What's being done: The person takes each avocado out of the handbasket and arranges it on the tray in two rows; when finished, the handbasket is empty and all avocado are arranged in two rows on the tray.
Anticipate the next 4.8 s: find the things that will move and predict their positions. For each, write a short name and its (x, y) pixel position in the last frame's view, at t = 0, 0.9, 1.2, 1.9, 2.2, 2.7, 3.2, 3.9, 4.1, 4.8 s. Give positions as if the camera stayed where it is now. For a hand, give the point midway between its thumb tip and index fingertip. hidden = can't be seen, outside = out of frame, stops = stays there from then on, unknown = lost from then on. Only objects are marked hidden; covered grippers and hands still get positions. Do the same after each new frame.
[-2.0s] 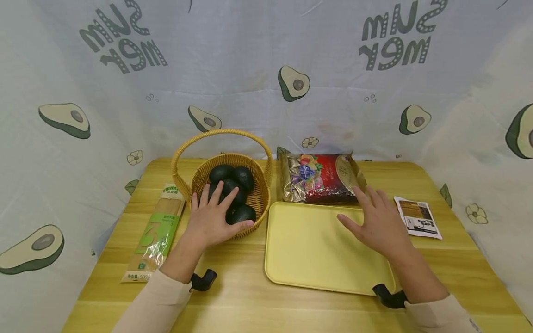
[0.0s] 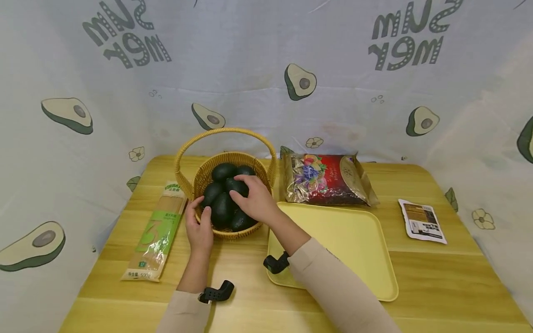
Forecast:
dark green avocado: (237, 189) (235, 189) (236, 183) (252, 183) (268, 193) (287, 193) (289, 206) (282, 213) stops
right hand: (241, 187) (240, 186) (241, 178) (265, 180) (282, 187) (301, 183) (299, 196) (289, 203) stops

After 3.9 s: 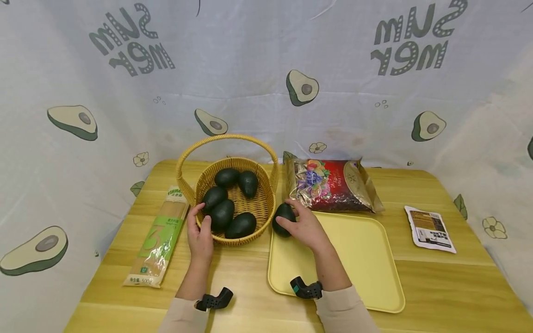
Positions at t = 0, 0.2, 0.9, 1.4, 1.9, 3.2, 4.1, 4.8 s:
dark green avocado: (241, 226) (241, 226) (241, 226) (241, 226) (241, 226) (241, 226) (237, 226) (255, 213)
right hand: (291, 209) (292, 209) (292, 211) (292, 213) (293, 214) (261, 212) (243, 227) (261, 215)

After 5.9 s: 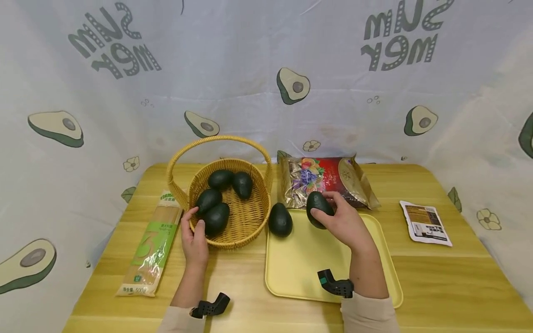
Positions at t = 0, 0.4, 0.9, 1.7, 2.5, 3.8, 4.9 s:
dark green avocado: (320, 210) (326, 221) (327, 226) stops
right hand: (327, 203) (331, 208) (333, 211) (332, 214) (336, 215) (339, 212) (228, 206)

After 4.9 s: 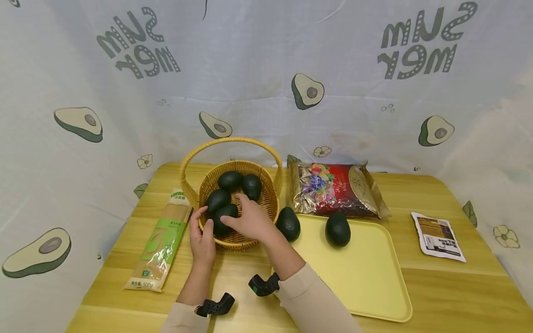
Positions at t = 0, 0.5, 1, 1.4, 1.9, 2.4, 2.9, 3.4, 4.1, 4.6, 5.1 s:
dark green avocado: (225, 220) (224, 218) (225, 212) (239, 200) (262, 205) (292, 213) (338, 210) (377, 222) (385, 235) stops
right hand: (238, 206) (232, 210) (233, 203) (245, 191) (272, 196) (302, 205) (348, 201) (390, 214) (398, 226) (399, 225) (408, 210)

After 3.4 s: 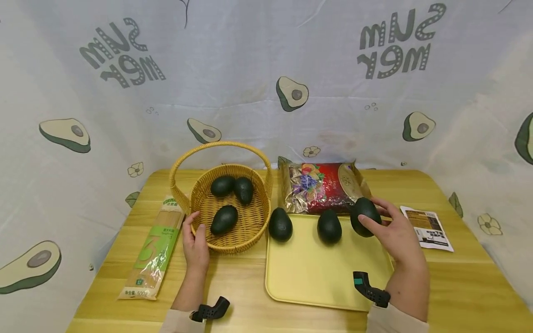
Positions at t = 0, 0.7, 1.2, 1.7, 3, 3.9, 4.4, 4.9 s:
dark green avocado: (366, 217) (374, 229) stops
dark green avocado: (224, 220) (224, 220) (224, 220) (224, 220) (224, 220) (220, 226) (221, 219) (224, 207)
right hand: (378, 208) (386, 220) (387, 219) (393, 203) (238, 220) (226, 226) (226, 218) (229, 206)

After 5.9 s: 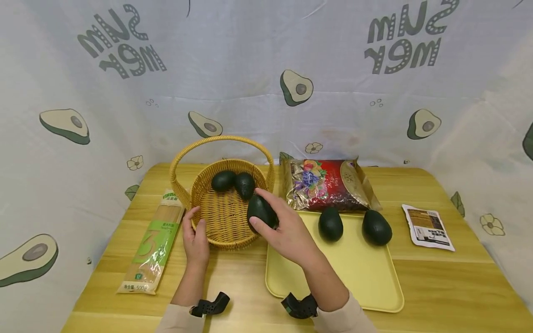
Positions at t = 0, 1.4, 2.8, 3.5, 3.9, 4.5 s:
dark green avocado: (261, 215) (279, 263) (277, 274) stops
right hand: (261, 207) (282, 259) (283, 272) (288, 264) (291, 237) (252, 192)

